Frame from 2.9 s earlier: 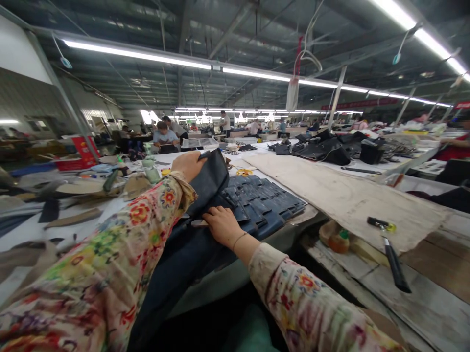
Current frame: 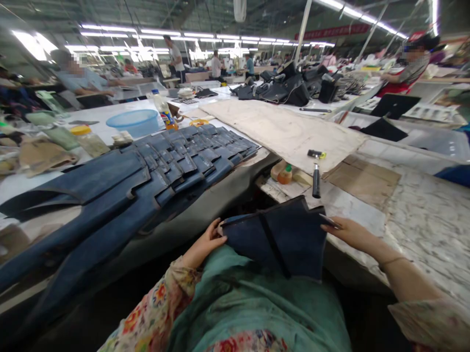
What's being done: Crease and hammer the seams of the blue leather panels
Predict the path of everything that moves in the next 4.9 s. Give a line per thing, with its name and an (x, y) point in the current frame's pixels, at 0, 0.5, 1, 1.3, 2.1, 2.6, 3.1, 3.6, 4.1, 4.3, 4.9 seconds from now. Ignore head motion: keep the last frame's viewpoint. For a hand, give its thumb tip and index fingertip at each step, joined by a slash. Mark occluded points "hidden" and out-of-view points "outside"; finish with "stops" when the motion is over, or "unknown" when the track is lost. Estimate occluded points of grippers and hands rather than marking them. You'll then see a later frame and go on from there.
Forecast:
flat grey creasing tool: (318, 200) (316, 214) (324, 237) (323, 255) (323, 253) (348, 249) (324, 234) (305, 230) (282, 227) (287, 229) (311, 231)
blue leather panel with black seams: (278, 240) (281, 241) (285, 247) (277, 242) (272, 235) (275, 232) (272, 231) (266, 231) (268, 235) (270, 237) (274, 239)
left hand: (226, 235)/(221, 218) (253, 228)/(256, 213) (273, 231)/(281, 214) (285, 238)/(295, 225) (303, 238)/(310, 234) (311, 241)/(318, 236) (307, 240)/(313, 233) (290, 240)/(298, 231) (268, 238)/(276, 229) stops

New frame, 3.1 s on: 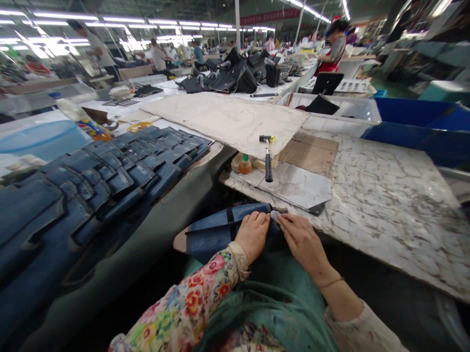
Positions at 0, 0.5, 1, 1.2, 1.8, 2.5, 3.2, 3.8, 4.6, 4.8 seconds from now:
flat grey creasing tool: (277, 217) (261, 218) (240, 223) (245, 223) (266, 217) (237, 230) (232, 231) (230, 225) (228, 227) (221, 228)
blue leather panel with black seams: (231, 230) (226, 231) (228, 235) (230, 236) (235, 237) (229, 241) (228, 241) (227, 235) (224, 243) (225, 242)
left hand: (265, 227)/(271, 218) (250, 232)/(257, 221) (229, 237)/(236, 225) (231, 238)/(237, 225) (230, 239)/(237, 226) (220, 251)/(227, 234) (222, 240)/(228, 231) (224, 240)/(229, 229) (209, 244)/(215, 231) (209, 246)/(214, 232)
right hand: (284, 228)/(274, 217) (268, 230)/(260, 220) (247, 233)/(239, 224) (253, 232)/(245, 223) (270, 227)/(265, 217) (244, 238)/(237, 231) (238, 234)/(232, 232) (236, 231)/(229, 226) (239, 234)/(230, 228) (230, 235)/(219, 231)

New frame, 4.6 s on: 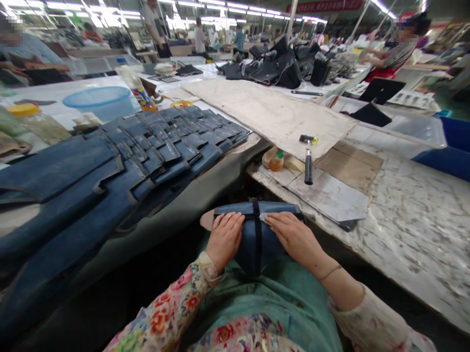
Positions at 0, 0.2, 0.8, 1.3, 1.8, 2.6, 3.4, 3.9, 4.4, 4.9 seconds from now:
small hammer with black handle: (308, 159) (308, 159) (308, 159) (308, 159) (308, 159) (308, 156) (233, 214) (237, 230) (234, 224) (234, 235)
flat grey creasing tool: (264, 217) (255, 217) (227, 217) (217, 215) (264, 218) hidden (279, 228) stops
blue leather panel with black seams: (257, 232) (258, 231) (254, 229) (255, 229) (263, 231) (291, 217) (267, 230) (266, 232) stops
left hand: (242, 229)/(248, 218) (241, 230)/(246, 219) (219, 230)/(225, 219) (214, 229)/(216, 212) (219, 231)/(231, 220) (327, 156)/(326, 165) (234, 242)/(231, 247) (227, 254)/(225, 262) (226, 253)/(225, 256) (221, 258)/(221, 263)
right hand: (274, 227)/(264, 219) (264, 226)/(253, 219) (236, 225)/(226, 220) (224, 225)/(214, 219) (275, 229)/(262, 221) (287, 237)/(276, 225) (287, 242)/(276, 231) stops

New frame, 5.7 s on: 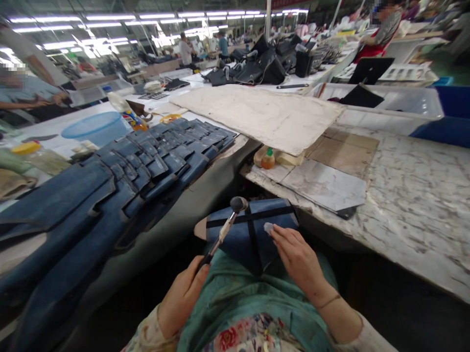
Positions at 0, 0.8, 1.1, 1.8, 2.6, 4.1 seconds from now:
small hammer with black handle: hidden (255, 233) (256, 235) (190, 255) (192, 252) (254, 143)
flat grey creasing tool: (269, 229) (272, 229) (274, 230) (272, 230) (273, 229) (280, 203)
blue leather panel with black seams: (252, 231) (253, 230) (252, 228) (252, 234) (252, 233) (241, 227)
right hand: (280, 243)/(268, 232) (283, 243)/(271, 232) (283, 245)/(272, 233) (281, 244)/(272, 231) (280, 244)/(272, 231) (275, 204)/(270, 200)

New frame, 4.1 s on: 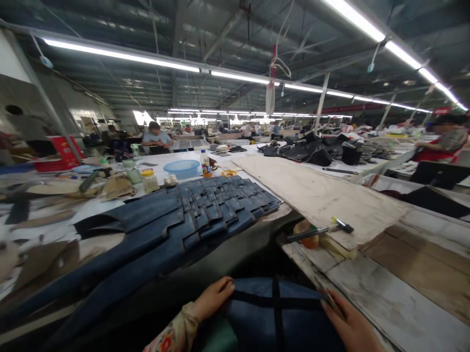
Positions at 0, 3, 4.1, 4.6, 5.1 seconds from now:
flat grey creasing tool: (330, 300) hidden (347, 258) (351, 296) (361, 325)
blue leather panel with black seams: (143, 211) (274, 240) (295, 311) (291, 331) (286, 337)
left hand: (235, 282)/(237, 284) (243, 174)/(245, 173) (236, 311)/(238, 285) (245, 302)/(234, 275) (240, 299)/(246, 295)

